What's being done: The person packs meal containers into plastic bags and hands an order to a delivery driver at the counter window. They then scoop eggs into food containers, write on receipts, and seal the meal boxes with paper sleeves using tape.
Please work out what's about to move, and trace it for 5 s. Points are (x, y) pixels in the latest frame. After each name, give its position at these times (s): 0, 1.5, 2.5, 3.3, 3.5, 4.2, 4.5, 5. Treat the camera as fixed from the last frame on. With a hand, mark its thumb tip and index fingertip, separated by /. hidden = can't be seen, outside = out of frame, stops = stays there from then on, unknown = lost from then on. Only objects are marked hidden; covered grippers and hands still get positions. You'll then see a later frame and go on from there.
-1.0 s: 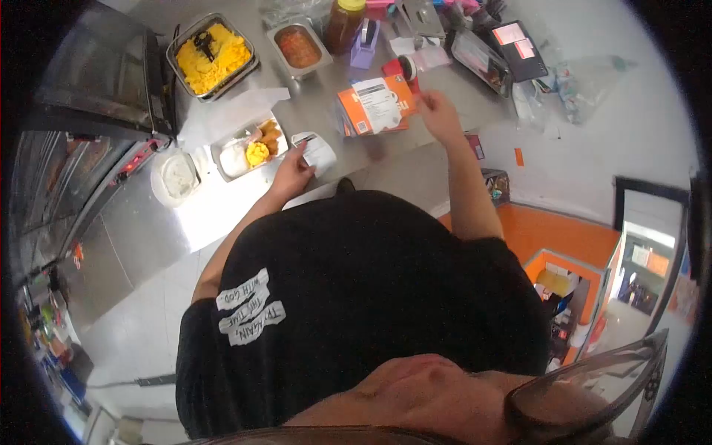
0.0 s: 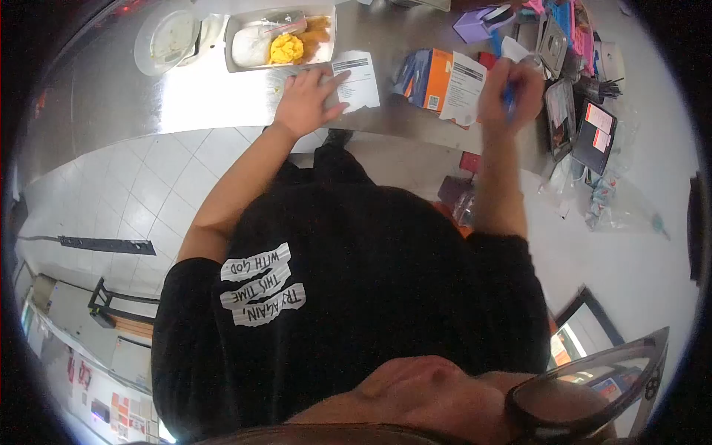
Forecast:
orange cardboard meal box: (280, 40) (280, 40) (277, 40) (271, 40) (273, 46) (268, 52) (271, 44) (279, 43)
blue pen: (504, 73) (385, 117) (361, 78) (365, 72) stops
left hand: (342, 105)/(345, 72) (343, 106)/(342, 67) outside (224, 45)/(222, 48) (232, 42)/(234, 45) (245, 70)/(247, 20) (244, 79)/(272, 41) (262, 80)/(272, 39)
right hand: (486, 61)/(494, 62) (368, 97)/(366, 101) (354, 60)/(372, 51) (305, 16)/(319, 32) (307, 29)/(309, 48) (278, 76)/(284, 36) (281, 79)/(267, 53) (448, 102)/(460, 90)

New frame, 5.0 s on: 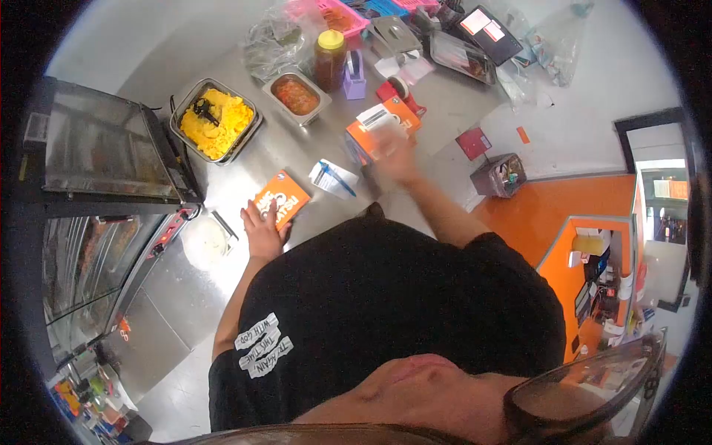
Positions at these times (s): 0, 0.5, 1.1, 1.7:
blue pen: (337, 178) (337, 178) (337, 178) (323, 169)
right hand: (374, 150)/(373, 138) (426, 116)/(420, 113) (318, 212)/(317, 220) (324, 190)/(330, 182)

